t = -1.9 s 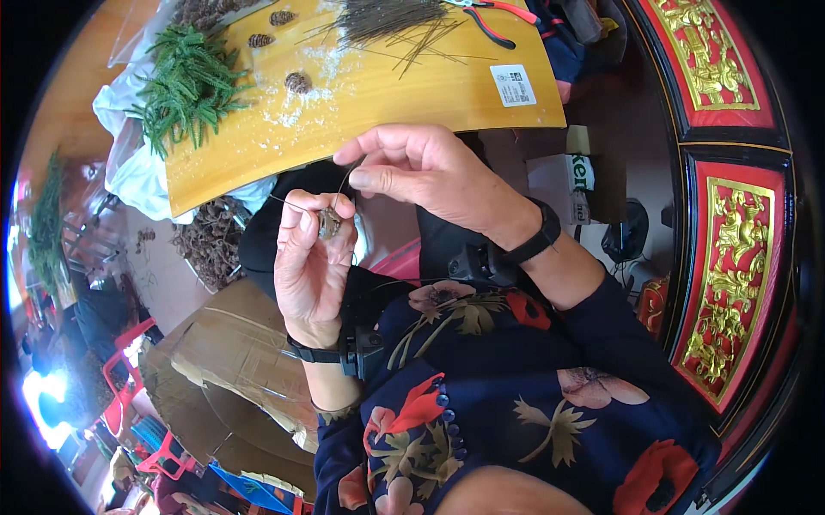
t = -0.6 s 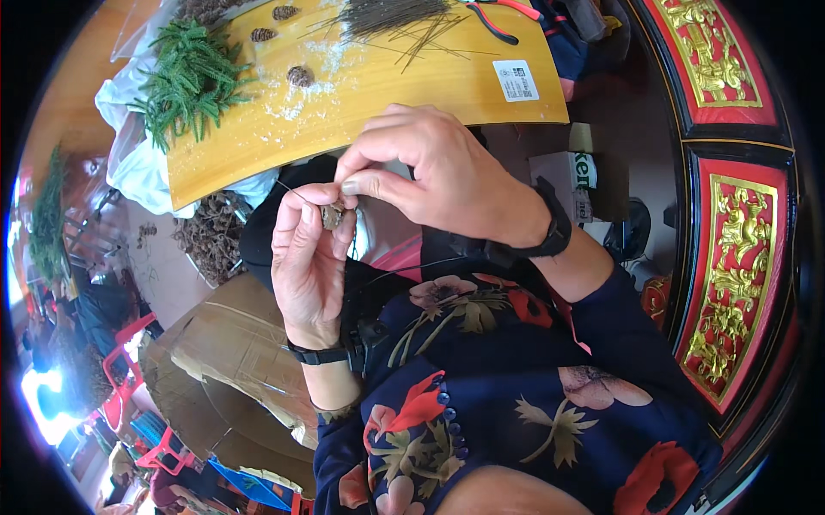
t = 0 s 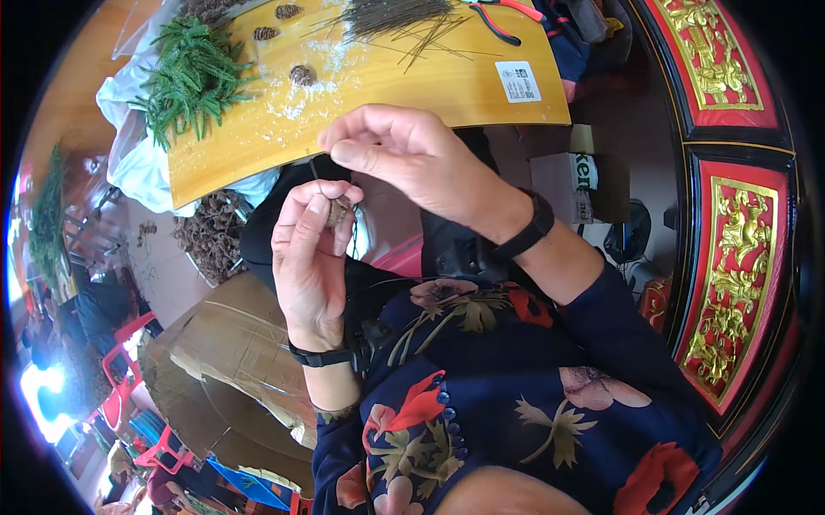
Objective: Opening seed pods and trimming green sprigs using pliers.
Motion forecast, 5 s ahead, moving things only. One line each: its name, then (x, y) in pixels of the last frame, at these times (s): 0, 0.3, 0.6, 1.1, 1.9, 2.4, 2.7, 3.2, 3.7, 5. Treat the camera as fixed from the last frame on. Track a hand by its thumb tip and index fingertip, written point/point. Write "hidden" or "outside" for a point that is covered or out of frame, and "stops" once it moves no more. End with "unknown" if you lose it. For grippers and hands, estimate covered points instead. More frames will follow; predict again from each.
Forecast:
small brown pine cone: (336, 212) (334, 216) (326, 250) (359, 285) (411, 337) (394, 341) (401, 323) (396, 319) (400, 351) (424, 216)
thin brown wire: (316, 178) (314, 190) (313, 217) (352, 263) (414, 332) (405, 330) (402, 311) hidden hidden hidden
left hand: (316, 198)/(334, 182) (309, 209)/(319, 188) (312, 246)/(293, 211) (352, 302)/(332, 271) (396, 343)/(425, 333) (372, 336)/(411, 346) (384, 323)/(416, 327) (406, 326)/(394, 312) (381, 350)/(415, 354) (268, 117)/(232, 104)
right hand: (340, 154)/(328, 156) (356, 184)/(338, 183) (332, 223)/(320, 225) (378, 286)/(378, 282) (427, 326)/(413, 334) (420, 321)/(402, 335) (418, 308)/(415, 310) (435, 285)/(426, 279) (418, 329)/(402, 340) (452, 193)/(438, 189)

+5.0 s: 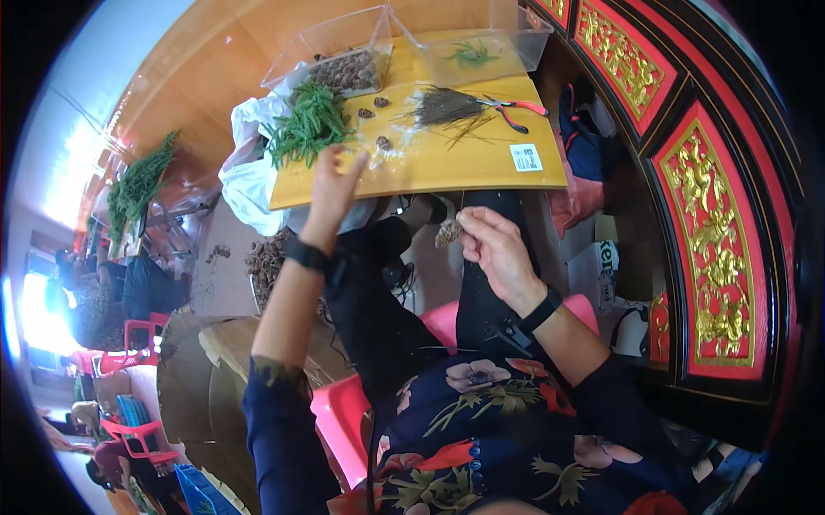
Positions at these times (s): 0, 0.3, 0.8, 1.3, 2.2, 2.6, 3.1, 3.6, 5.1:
small brown pine cone: (447, 233) (447, 259) (450, 260) (445, 263) (425, 267) (405, 284) hidden hidden (396, 287)
green sprig: hidden hidden hidden (298, 145) (377, 228) (381, 259) (397, 261) (395, 266) (383, 271)
pile of green sprigs: (307, 124) (317, 122) (321, 118) (327, 131) stops
left hand: (363, 156)/(342, 146) (335, 109)/(298, 92) (320, 130)/(306, 114) (297, 150)/(288, 141) (349, 239)/(326, 216) (368, 282)/(343, 252) (401, 277)/(398, 268) (382, 278)/(381, 271) (360, 284)/(364, 275)
right hand: (468, 217)/(459, 215) (464, 243)/(457, 243) (465, 243)/(456, 245) (460, 246)/(452, 249) (441, 239)/(432, 238) (408, 266)/(412, 260) (419, 259)/(423, 255) (417, 284)/(424, 279) (405, 300)/(407, 277)

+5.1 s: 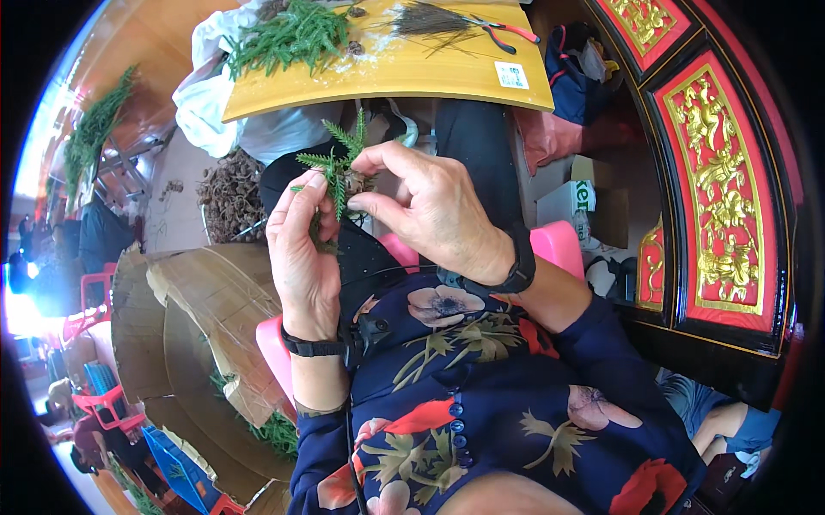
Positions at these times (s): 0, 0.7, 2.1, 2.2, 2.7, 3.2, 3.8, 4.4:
small brown pine cone: (355, 184) (355, 177) (389, 223) (390, 226) (390, 228) (383, 207) (381, 268) (398, 220)
green sprig: (340, 165) (345, 160) (392, 204) (395, 211) (399, 214) (384, 189) (409, 262) (409, 210)
left hand: (311, 182)/(317, 171) (329, 177)/(330, 173) (379, 194)/(379, 195) (380, 197)/(382, 197) (391, 204)/(391, 201) (372, 181)/(374, 176) (381, 223)/(390, 217) (398, 204)/(395, 197)
right hand: (365, 200)/(369, 171) (370, 193)/(380, 157) (388, 178)/(382, 174) (385, 180)/(379, 175) (388, 196)/(378, 190) (395, 162)/(387, 154) (404, 219)/(379, 201) (396, 191)/(407, 185)

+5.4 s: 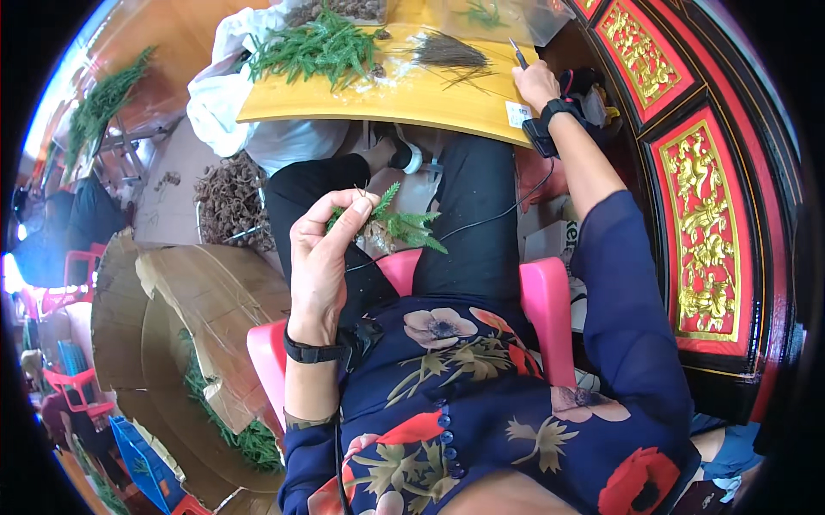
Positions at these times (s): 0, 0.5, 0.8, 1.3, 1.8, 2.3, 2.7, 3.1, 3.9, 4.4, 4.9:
small brown pine cone: (378, 237) (358, 270) (347, 274) (345, 237) (321, 263) (346, 237) (347, 224) (345, 221) hidden hidden (321, 217)
thin brown wire: (360, 194) (346, 212) (345, 219) (341, 205) (337, 192) (334, 180) (326, 178) hidden hidden hidden hidden
green sprig: (393, 223) (389, 259) (386, 276) (352, 220) (362, 277) (352, 219) (346, 204) (345, 202) (325, 205) (320, 198) (342, 213)
red and black pliers: (522, 61) (403, 179) (390, 196) (392, 185) (380, 193) (391, 165) (389, 189) (382, 192) (354, 183) (349, 186) (343, 178)
left hand: (364, 205)/(372, 200) (336, 216)/(351, 226) (336, 222)/(352, 232) (328, 198)/(333, 196) (332, 227)/(339, 223) (331, 193)/(334, 188) (328, 194)/(329, 190) (326, 192)/(325, 189) (308, 193)/(310, 186) (303, 190)/(302, 185) (315, 192)/(318, 189)
right hand: (515, 66)/(529, 70) (423, 200)/(396, 175) (413, 210)/(381, 188) (428, 205)/(411, 182) (402, 196)/(383, 174) (404, 193)/(405, 172) (413, 208)/(416, 184) (406, 211)/(407, 189) (380, 201)/(391, 184) (368, 207)/(381, 195) (373, 169)/(375, 157)

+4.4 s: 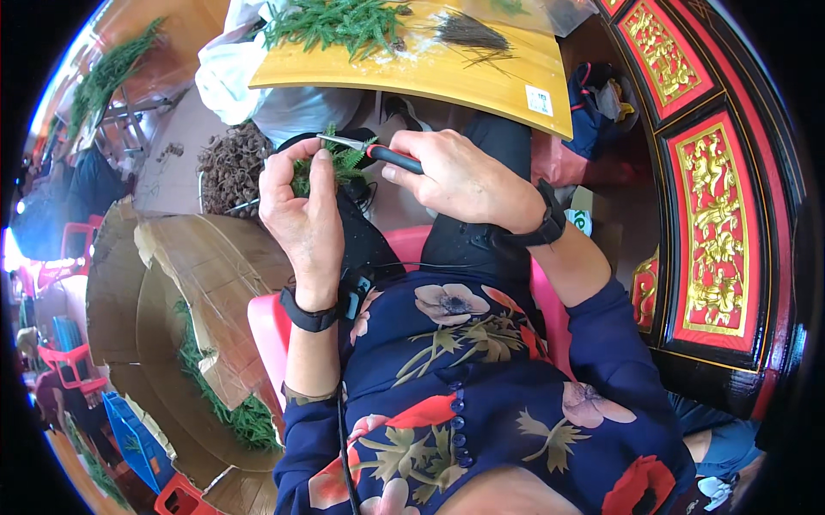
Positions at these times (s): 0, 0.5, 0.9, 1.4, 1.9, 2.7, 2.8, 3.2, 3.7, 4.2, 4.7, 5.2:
small brown pine cone: hidden (335, 184) hidden hidden hidden hidden hidden hidden hidden outside hidden hidden
green sprig: (338, 162) (359, 180) (349, 166) (347, 158) (347, 166) (340, 168) (342, 170) (337, 168) (344, 166) outside outside hidden
red and black pliers: (371, 149) (366, 140) (362, 133) (373, 140) (370, 148) (366, 148) (367, 150) (368, 147) (378, 140) outside (536, 60) (533, 65)
left hand: (320, 153)/(319, 148) (331, 157)/(334, 155) (334, 158)/(325, 147) (335, 155)/(326, 144) (331, 156)/(323, 150) (323, 158)/(319, 152) (327, 159)/(319, 149) (332, 158)/(284, 138) (328, 159)/(327, 145) (339, 155)/(299, 127) (210, 514)/(220, 476) outside/(177, 454)
right hand: (387, 174)/(401, 164) (394, 136)/(397, 124) (400, 143)/(410, 127) (413, 169)/(409, 156) (414, 177)/(403, 161) (412, 168)/(413, 153) (413, 169)/(414, 154) (410, 167)/(416, 151) (412, 164)/(418, 147) outside (525, 74)/(537, 71) (515, 78)/(551, 67)

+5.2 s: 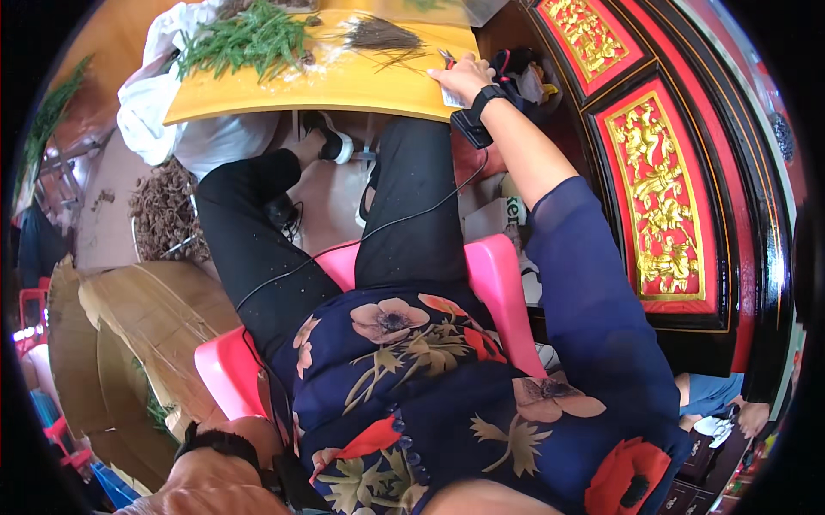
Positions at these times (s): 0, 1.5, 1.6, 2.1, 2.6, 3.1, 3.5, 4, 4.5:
red and black pliers: (449, 59) (465, 67) stops
small brown pine cone: (307, 58) (307, 58) (307, 58) hidden hidden hidden (324, 50) (338, 53) (329, 58)
right hand: (431, 75)/(468, 59) (315, 374)/(329, 336) (331, 368)/(341, 330) (347, 117)/(347, 110) (371, 67)/(379, 67) (387, 68)/(393, 67) (386, 43)/(385, 45) (392, 38)/(381, 39) (387, 39)/(375, 43)

